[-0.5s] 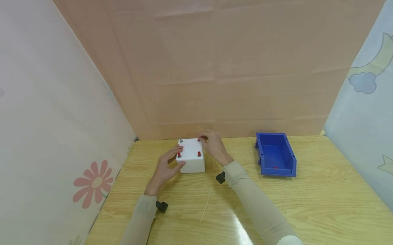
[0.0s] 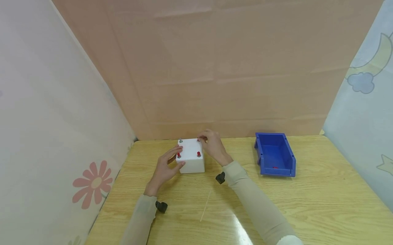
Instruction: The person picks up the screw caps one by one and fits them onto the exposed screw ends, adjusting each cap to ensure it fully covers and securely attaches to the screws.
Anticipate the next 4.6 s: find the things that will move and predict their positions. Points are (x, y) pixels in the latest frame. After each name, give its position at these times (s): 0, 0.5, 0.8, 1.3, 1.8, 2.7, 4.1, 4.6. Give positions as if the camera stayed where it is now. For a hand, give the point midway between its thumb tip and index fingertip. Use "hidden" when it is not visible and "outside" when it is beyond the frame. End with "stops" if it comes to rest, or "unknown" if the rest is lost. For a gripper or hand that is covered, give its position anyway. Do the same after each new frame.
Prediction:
right hand: (201, 139) (202, 139) (204, 139) (206, 139) (211, 138) (218, 139) (230, 138) (235, 137)

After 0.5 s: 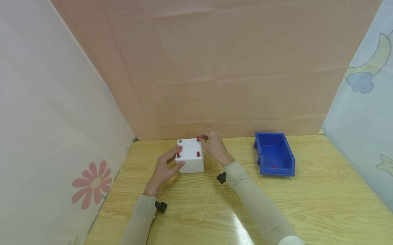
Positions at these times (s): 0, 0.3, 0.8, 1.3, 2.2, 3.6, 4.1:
right hand: (201, 139) (203, 138) (205, 139) (210, 138) (217, 139) (230, 138) (235, 137)

